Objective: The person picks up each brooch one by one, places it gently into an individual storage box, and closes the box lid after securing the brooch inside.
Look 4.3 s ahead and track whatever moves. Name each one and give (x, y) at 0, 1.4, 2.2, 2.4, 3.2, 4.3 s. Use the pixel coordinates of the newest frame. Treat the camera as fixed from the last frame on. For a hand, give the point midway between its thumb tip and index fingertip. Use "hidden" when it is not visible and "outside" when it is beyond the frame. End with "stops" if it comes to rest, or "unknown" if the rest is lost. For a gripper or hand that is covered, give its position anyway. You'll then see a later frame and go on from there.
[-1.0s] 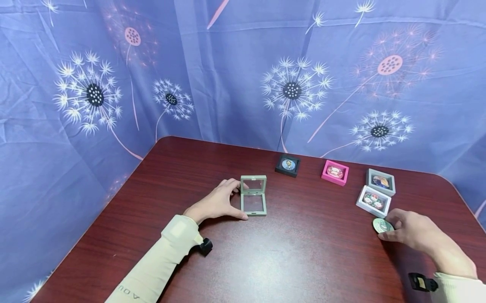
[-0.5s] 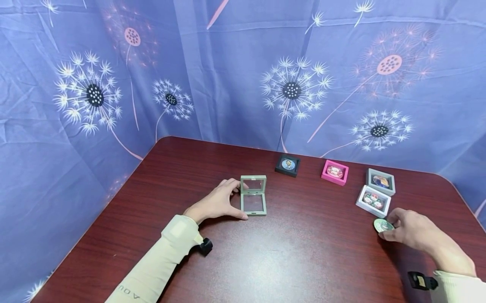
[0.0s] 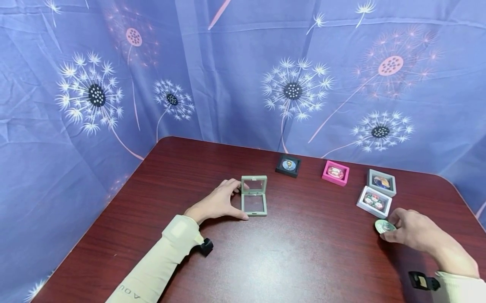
round pale green brooch: hidden (353, 213) (323, 210) (320, 210) (307, 207) (285, 203)

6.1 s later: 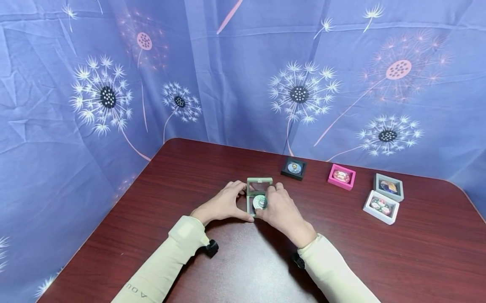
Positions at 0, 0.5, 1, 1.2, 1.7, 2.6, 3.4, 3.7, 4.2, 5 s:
right hand: (265, 207) (264, 206) (263, 207) (263, 207) (263, 208) (269, 194) (271, 186) (271, 187) (271, 191) (271, 198)

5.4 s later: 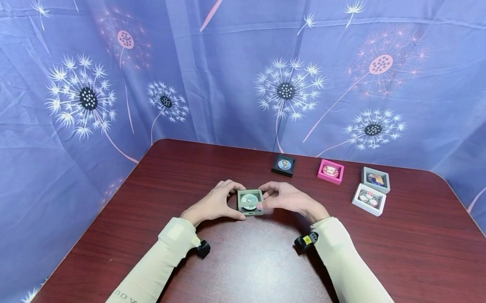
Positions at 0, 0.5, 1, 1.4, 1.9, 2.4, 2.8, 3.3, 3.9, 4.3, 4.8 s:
round pale green brooch: (249, 201) (249, 201) (249, 201) (249, 201) (249, 201) (249, 201) (249, 201) (250, 203) (259, 201) (267, 200) (282, 199)
green hinged storage box: (250, 203) (250, 203) (250, 202) (250, 202) (250, 203) (250, 203) (250, 203) (251, 203) (260, 202) (268, 201) (282, 200)
left hand: (248, 205) (248, 205) (248, 205) (248, 205) (247, 205) (247, 205) (247, 205) (248, 205) (257, 204) (266, 202) (280, 200)
right hand: (261, 199) (262, 201) (261, 203) (261, 204) (261, 204) (261, 205) (261, 205) (262, 205) (271, 204) (279, 204) (293, 204)

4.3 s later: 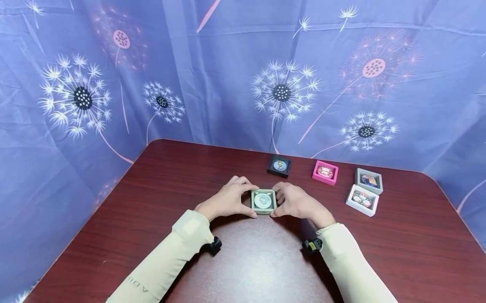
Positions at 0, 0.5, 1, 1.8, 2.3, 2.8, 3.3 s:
round pale green brooch: (263, 200) (277, 199) (290, 199) (306, 197) (311, 197) (316, 196) (317, 197)
green hinged storage box: (264, 201) (278, 200) (291, 199) (307, 198) (312, 198) (317, 197) (318, 198)
left hand: (261, 202) (275, 201) (288, 199) (303, 196) (308, 195) (313, 195) (314, 195)
right hand: (275, 204) (289, 204) (302, 203) (317, 202) (323, 201) (327, 201) (330, 202)

